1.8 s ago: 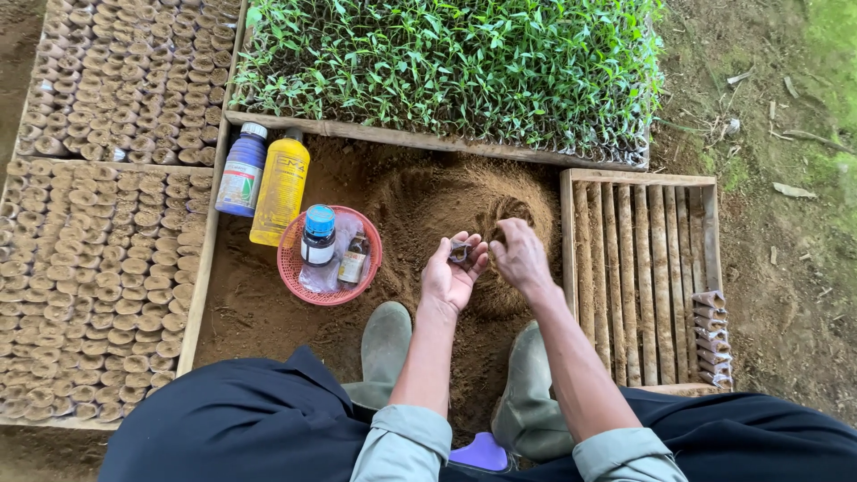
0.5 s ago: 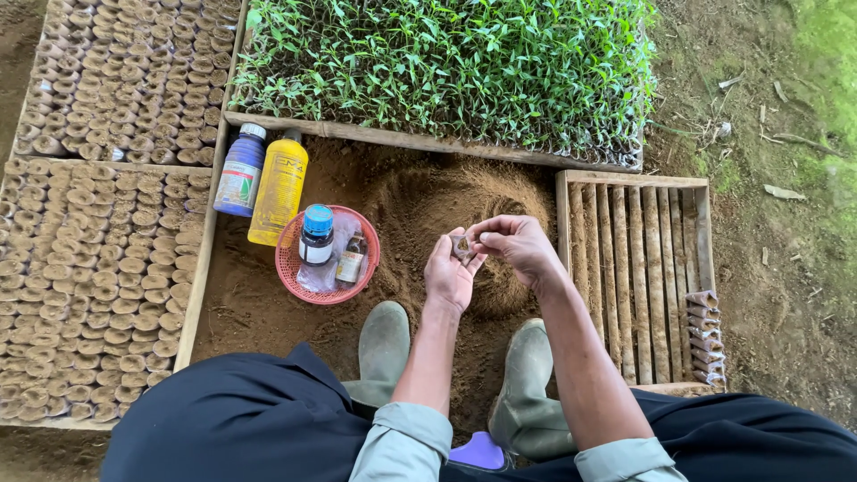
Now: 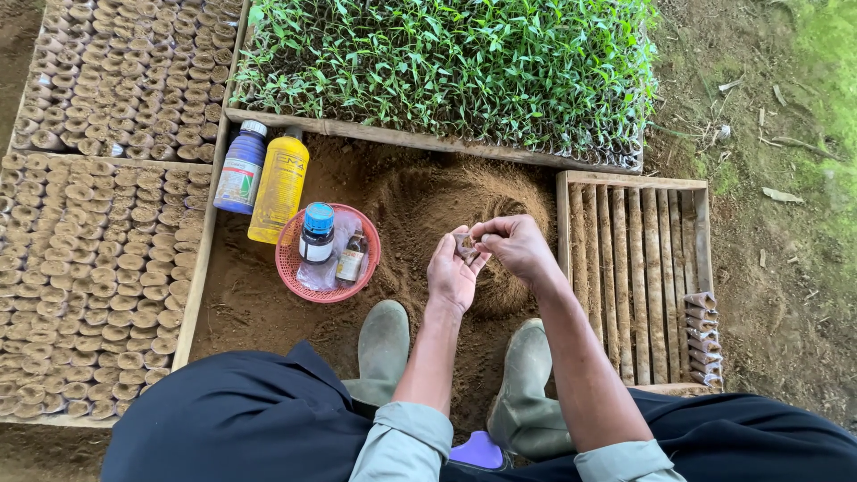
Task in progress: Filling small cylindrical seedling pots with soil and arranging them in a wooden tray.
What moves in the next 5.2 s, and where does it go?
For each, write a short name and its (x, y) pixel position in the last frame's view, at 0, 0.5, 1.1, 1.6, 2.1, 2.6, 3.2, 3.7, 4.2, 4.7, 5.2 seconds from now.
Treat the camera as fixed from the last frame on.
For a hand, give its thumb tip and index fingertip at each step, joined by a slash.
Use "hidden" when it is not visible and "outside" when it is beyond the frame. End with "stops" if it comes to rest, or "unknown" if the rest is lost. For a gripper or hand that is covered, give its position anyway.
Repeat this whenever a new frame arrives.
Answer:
right hand: (486, 241)/(473, 232) (488, 246)/(471, 238) (487, 247)/(468, 242) (501, 238)/(502, 233) (484, 259)/(482, 262) (492, 228)/(494, 233) (468, 244)/(471, 248) (485, 227)/(483, 230) (482, 236)/(473, 228) (483, 239)/(470, 229) (491, 230)/(478, 218)

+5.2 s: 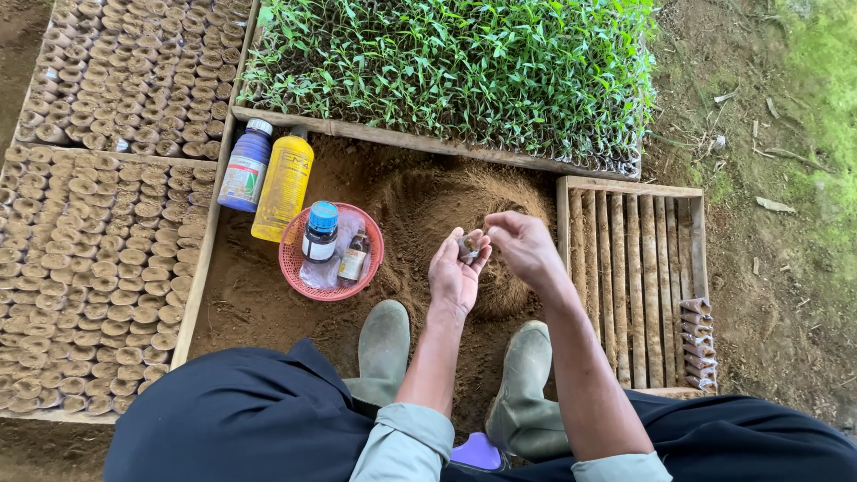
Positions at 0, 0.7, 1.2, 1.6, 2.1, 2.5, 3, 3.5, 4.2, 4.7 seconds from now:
right hand: (495, 233)/(482, 221) (491, 257)/(489, 252) (489, 238)/(484, 229) (486, 246)/(471, 236) (493, 248)/(475, 238) (472, 249)/(474, 246) (484, 232)/(481, 232) (470, 252)/(475, 251) (480, 242)/(477, 237) (481, 245)/(475, 236)

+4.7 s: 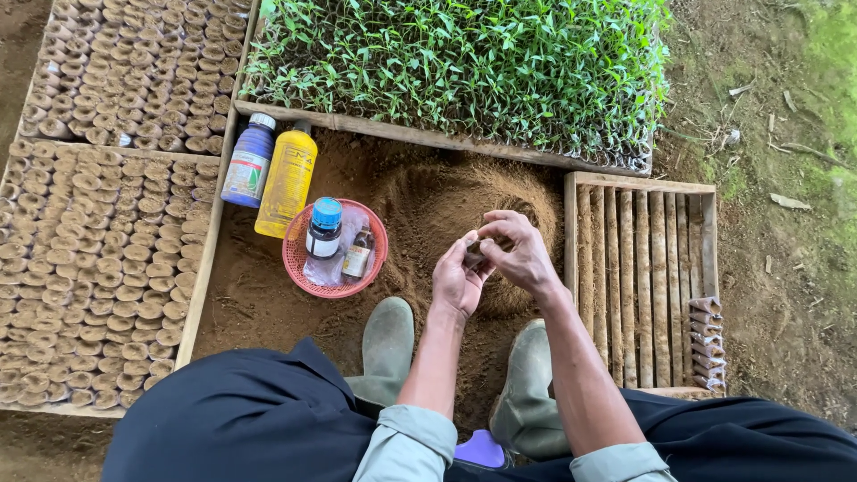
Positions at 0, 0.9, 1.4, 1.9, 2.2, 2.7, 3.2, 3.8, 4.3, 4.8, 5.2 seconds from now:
left hand: (459, 238)/(473, 231) (452, 234)/(468, 230) (450, 234)/(464, 227) (451, 234)/(464, 227) (454, 233)/(467, 228) (453, 235)/(466, 231) (447, 235)/(462, 235) (436, 236)/(461, 232) (439, 236)/(463, 232) stops
right hand: (485, 244)/(480, 235) (491, 263)/(487, 244) (511, 231)/(508, 225) (490, 238)/(482, 232) (498, 241)/(483, 231) (481, 243)/(469, 233) (472, 260)/(472, 254) (484, 260)/(487, 257) (494, 235)/(494, 231) (476, 241)/(477, 229) (461, 246)/(469, 232)

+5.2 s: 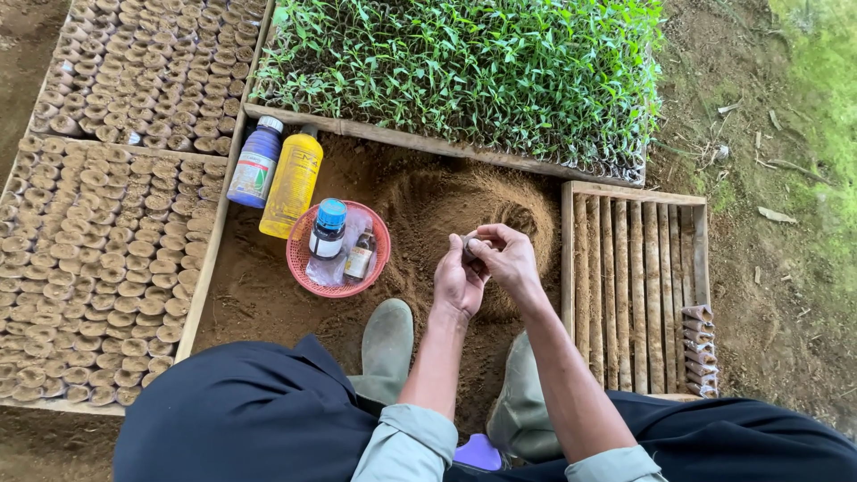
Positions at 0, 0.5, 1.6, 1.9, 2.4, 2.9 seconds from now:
small plastic seedling pot: (470, 250) (475, 250) (480, 250) (477, 249) (486, 255) (507, 270)
left hand: (449, 233)/(476, 230) (451, 238)/(476, 241) (454, 239)/(479, 240) (456, 236)/(482, 236) (468, 240)/(489, 244) (497, 249)/(511, 258)
right hand: (466, 246)/(473, 232) (472, 245)/(479, 235) (514, 231)/(512, 241) (490, 248)/(492, 261) (508, 253)/(505, 238) (517, 261)/(509, 257)

